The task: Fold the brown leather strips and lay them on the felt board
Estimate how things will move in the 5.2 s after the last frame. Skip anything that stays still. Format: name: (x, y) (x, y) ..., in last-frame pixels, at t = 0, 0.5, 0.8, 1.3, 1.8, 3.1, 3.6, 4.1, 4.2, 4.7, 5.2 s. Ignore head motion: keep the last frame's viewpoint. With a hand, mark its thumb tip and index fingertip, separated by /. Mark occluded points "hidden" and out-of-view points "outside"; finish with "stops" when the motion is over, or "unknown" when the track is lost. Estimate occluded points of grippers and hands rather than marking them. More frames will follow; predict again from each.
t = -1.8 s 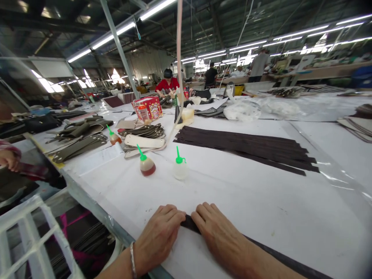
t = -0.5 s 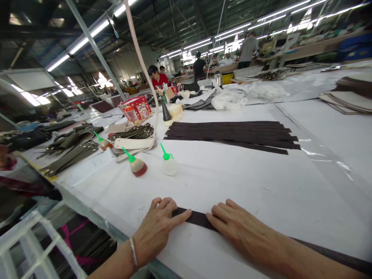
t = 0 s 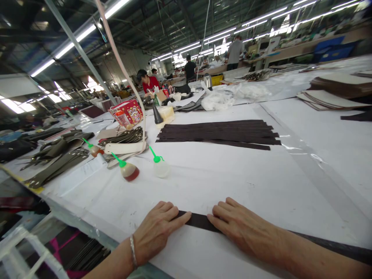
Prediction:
brown leather strip: (256, 232) (264, 239) (268, 238) (290, 243) (299, 248) (311, 255) (297, 251) (303, 254) (301, 253) (305, 254) (324, 261)
left hand: (175, 222)/(192, 214) (192, 218)/(207, 216) (207, 230)/(222, 224) (204, 233)/(229, 219) (204, 232)/(237, 223) (247, 246)/(290, 240) (322, 274)/(356, 267) (310, 268)/(360, 263) (313, 268)/(369, 266) (326, 271)/outside (362, 277)/outside
right hand: (223, 224)/(214, 228) (233, 229)/(227, 230) (234, 228)/(232, 233) (263, 237)/(267, 245) (296, 246)/(299, 257) outside outside outside outside outside outside

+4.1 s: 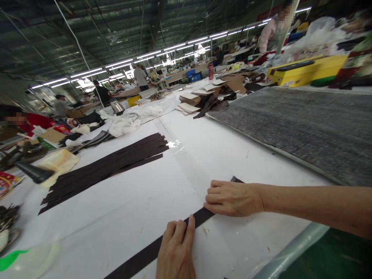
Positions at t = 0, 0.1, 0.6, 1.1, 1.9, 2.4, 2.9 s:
brown leather strip: (166, 242) (164, 242) (166, 241) (173, 236) (185, 229) (181, 232) (175, 236)
left hand: (179, 243)/(193, 215) (180, 241)/(195, 214) (185, 236)/(201, 214) (194, 224)/(212, 203) (209, 216)/(226, 195) (210, 216)/(226, 195) (214, 216)/(225, 194)
right hand: (212, 208)/(216, 210) (215, 205)/(218, 208) (230, 197)/(226, 199) (240, 192)/(234, 193) (258, 187)/(248, 189) (253, 199)/(232, 194) (259, 199)/(232, 194)

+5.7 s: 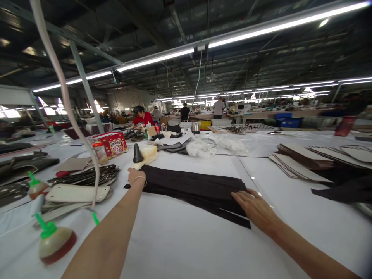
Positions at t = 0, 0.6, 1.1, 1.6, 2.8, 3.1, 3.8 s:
right hand: (245, 201)/(231, 195) outside unknown

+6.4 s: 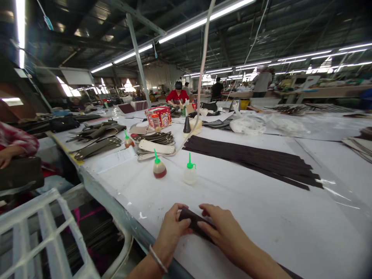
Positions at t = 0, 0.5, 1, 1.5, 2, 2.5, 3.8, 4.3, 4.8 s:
brown leather strip: (244, 250) (234, 241) (234, 242) (235, 243) (236, 242) (234, 241) (242, 247) (252, 255) (259, 260)
left hand: (193, 219)/(189, 209) (183, 232)/(193, 224) (181, 229)/(188, 223) (179, 231)/(187, 221) (180, 231)/(186, 220) (179, 230)/(186, 219) (177, 224)/(186, 222) (183, 223)/(194, 217) (182, 225)/(200, 221)
right hand: (205, 223)/(200, 209) (195, 219)/(188, 216) (195, 216)/(185, 214) (199, 220)/(187, 216) (196, 222)/(187, 218) (193, 223)/(185, 216) (201, 225)/(195, 225) (206, 231)/(202, 230) (219, 238)/(212, 237)

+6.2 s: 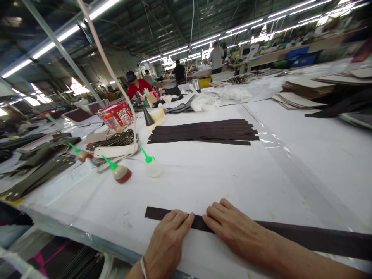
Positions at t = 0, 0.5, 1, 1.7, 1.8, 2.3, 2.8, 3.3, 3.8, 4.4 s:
brown leather strip: (244, 229) (256, 234) (266, 235) (267, 240) (267, 240) (268, 240) (275, 243) (275, 245) (287, 248) (298, 252)
left hand: (182, 227)/(196, 214) (185, 232)/(206, 217) (185, 230)/(208, 217) (230, 243)/(250, 227) (231, 243)/(256, 228) (231, 240)/(263, 232) (318, 256)/(336, 253) (304, 257)/(340, 249) (309, 254)/(364, 259) (352, 266)/outside
right hand: (212, 224)/(209, 226) (236, 230)/(229, 230) (265, 235)/(258, 241) (283, 242)/(285, 250) (292, 246)/(292, 252) (352, 263)/(335, 262) (370, 265)/(359, 267) outside/(371, 264) outside outside

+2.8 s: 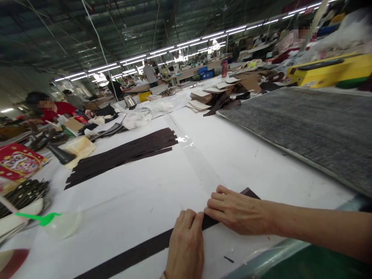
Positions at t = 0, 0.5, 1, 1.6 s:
brown leather strip: (173, 236) (173, 237) (179, 235) (186, 232)
left hand: (197, 226)/(207, 215) (195, 231)/(210, 210) (198, 225)/(219, 209) (215, 218)/(232, 203)
right hand: (216, 214)/(215, 217) (226, 211)/(220, 211) (244, 205)/(236, 205) (259, 203)/(248, 200)

